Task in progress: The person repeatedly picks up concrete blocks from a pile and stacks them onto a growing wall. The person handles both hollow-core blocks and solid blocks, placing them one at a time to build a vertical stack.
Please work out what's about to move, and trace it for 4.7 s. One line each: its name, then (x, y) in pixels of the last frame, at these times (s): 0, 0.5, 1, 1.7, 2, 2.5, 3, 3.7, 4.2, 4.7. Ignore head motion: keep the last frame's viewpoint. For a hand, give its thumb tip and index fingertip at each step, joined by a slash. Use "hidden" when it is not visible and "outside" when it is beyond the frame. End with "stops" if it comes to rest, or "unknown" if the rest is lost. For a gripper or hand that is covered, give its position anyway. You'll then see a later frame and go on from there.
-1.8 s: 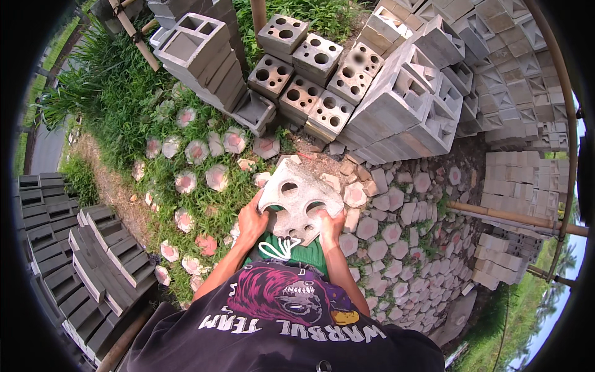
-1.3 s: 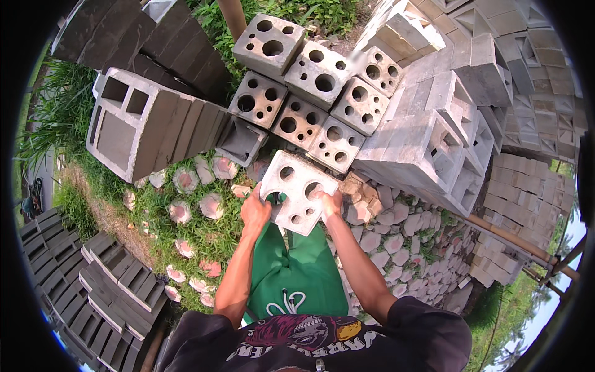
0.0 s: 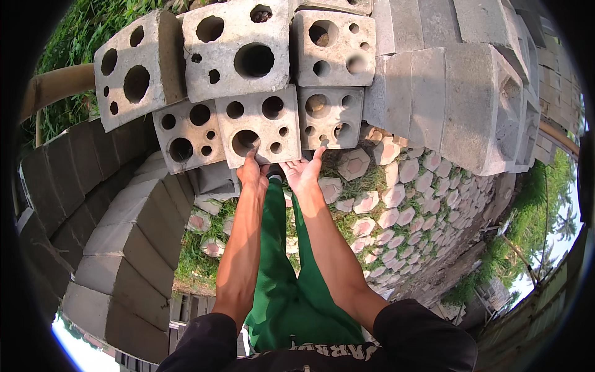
left hand: (252, 149)/(254, 152) (258, 187)/(253, 185) (330, 234)/(319, 233) (428, 252)/(426, 248) (432, 270)/(432, 266) (430, 280)/(431, 278) (413, 305)/(413, 303) (404, 315)/(403, 313) (407, 306)/(407, 303) (380, 305)/(384, 299)
right hand: (326, 148)/(291, 147) (279, 179)/(273, 181) (343, 257)/(335, 261) (409, 279)/(402, 277) (404, 289)/(397, 285) (385, 312)/(385, 307) (384, 324)/(383, 323) (372, 328)/(373, 325) (367, 322)/(365, 320) (365, 311)/(360, 310)

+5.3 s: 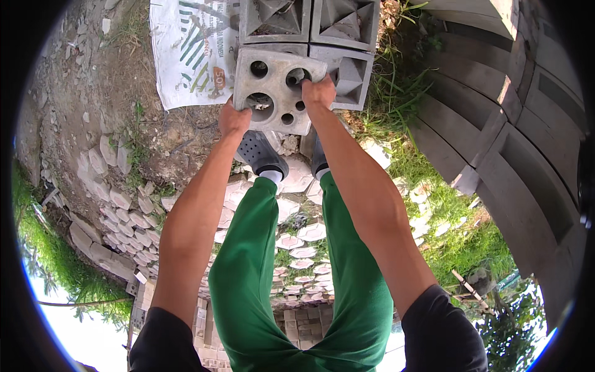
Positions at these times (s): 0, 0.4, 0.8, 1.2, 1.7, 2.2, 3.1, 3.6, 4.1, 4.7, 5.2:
concrete block with round holes: (276, 91) outside outside (425, 368) (434, 353) (425, 347) (403, 342) (395, 337) (381, 320) stops
left hand: (246, 112)/(236, 100) (307, 371)/(310, 355) outside/(413, 366) (434, 353)/(439, 344) (446, 334)/(446, 330) (435, 331)/(435, 328) (411, 333)/(409, 331) (402, 330)/(403, 326) (388, 314)/(388, 310) stops
right hand: (306, 85)/(317, 78) outside/(422, 358) outside/(408, 370) outside/(402, 369) (426, 361)/(410, 361) (420, 351)/(408, 352) (401, 344)/(390, 346) (389, 337)/(383, 335) (375, 320)/(370, 317) (372, 315)/(364, 312) (369, 320)/(374, 313)

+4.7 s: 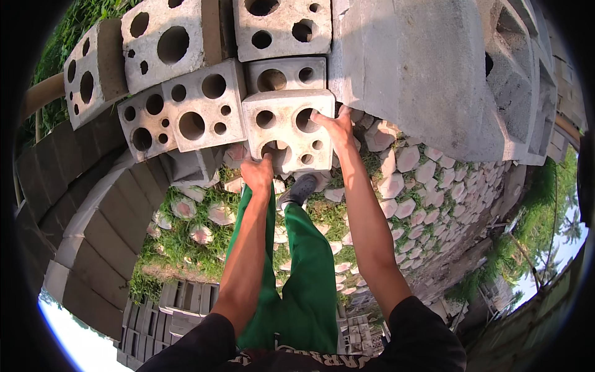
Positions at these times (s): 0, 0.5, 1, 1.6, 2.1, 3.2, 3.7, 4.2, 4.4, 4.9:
concrete block with round holes: (290, 130) (289, 124) (289, 102) stops
left hand: (267, 157)/(259, 153) (258, 150)/(246, 152) (257, 161)/(255, 158) (359, 275)/(348, 273) (425, 268)/(414, 269) (422, 296)/(420, 294) (415, 292)/(416, 290) (408, 309)/(407, 307) (403, 311)/(403, 309) (393, 312)/(393, 310)
right hand: (316, 116)/(340, 105) (352, 153)/(310, 140) (318, 160)/(292, 160) (362, 287)/(353, 285) (373, 299)/(367, 298) (394, 314)/(391, 311) (378, 315)/(377, 313) (375, 321)/(375, 319) (371, 322)/(370, 320) (372, 314)/(371, 312)

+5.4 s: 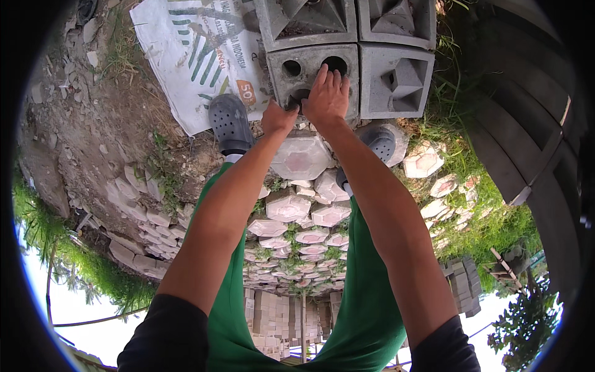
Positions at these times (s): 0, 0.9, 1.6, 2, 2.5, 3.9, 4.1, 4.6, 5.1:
darker concrete block with round holes: (311, 82) (322, 315) (442, 364) (451, 339) (454, 325) (446, 312) (444, 300) (443, 290) (446, 292)
left hand: (299, 106)/(279, 100) (271, 314)/(250, 270) (445, 367)/(471, 350) (458, 338)/(471, 323) (460, 322)/(469, 312) (449, 310)/(454, 304) (443, 308)/(446, 302) (444, 298)/(443, 296) (443, 301)/(442, 300)
right hand: (315, 93)/(329, 67) (302, 313)/(333, 297) (439, 358)/(432, 356) (451, 332)/(440, 333) (455, 320)/(446, 321) (443, 304)/(437, 304) (443, 296)/(437, 297) (443, 286)/(438, 288) (447, 289)/(444, 287)

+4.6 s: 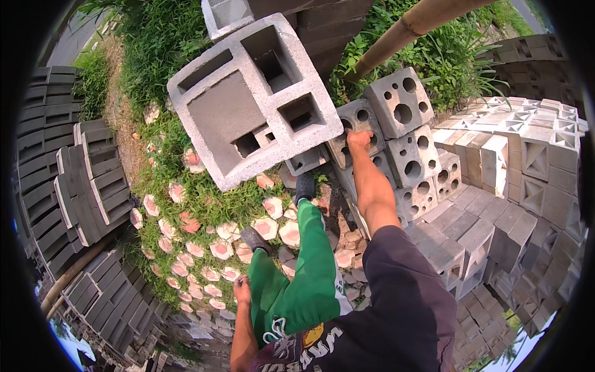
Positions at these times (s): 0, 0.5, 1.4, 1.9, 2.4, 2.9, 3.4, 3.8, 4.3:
left hand: (248, 275)/(247, 275) (261, 271)/(260, 273) (216, 337)/(216, 334) (202, 345)/(207, 346) (218, 357)/(220, 355) (211, 365)/(214, 363) (212, 355)/(215, 355) (190, 329)/(195, 328) (187, 320)/(190, 320)
right hand: (347, 128)/(368, 134) (296, 181)/(311, 173) (204, 334)/(203, 327) (194, 343)/(193, 337) (193, 355)/(192, 351) (186, 358)/(185, 355) (179, 336)/(179, 333) (182, 316)/(180, 311) (183, 312)/(181, 308)

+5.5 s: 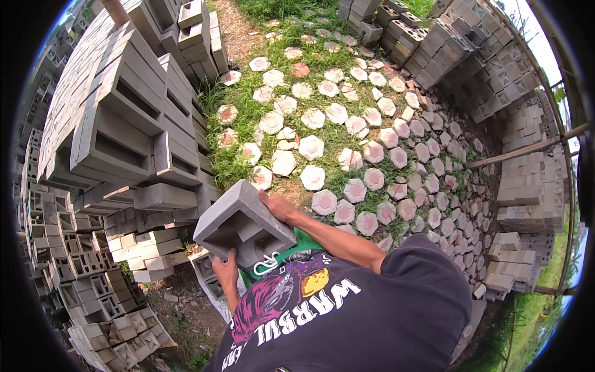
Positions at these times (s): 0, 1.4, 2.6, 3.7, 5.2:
gray square block with angular recess: (244, 228) (452, 96) (477, 64) (476, 42) hidden
left hand: (233, 250)/(228, 254) (442, 91)/(436, 89) (471, 61)/(468, 60) (476, 44)/(471, 42) (486, 52)/(480, 51)
right hand: (260, 192)/(263, 212) (466, 112)/(457, 115) (486, 74)/(480, 76) (481, 44)/(479, 47) (480, 42)/(477, 44)

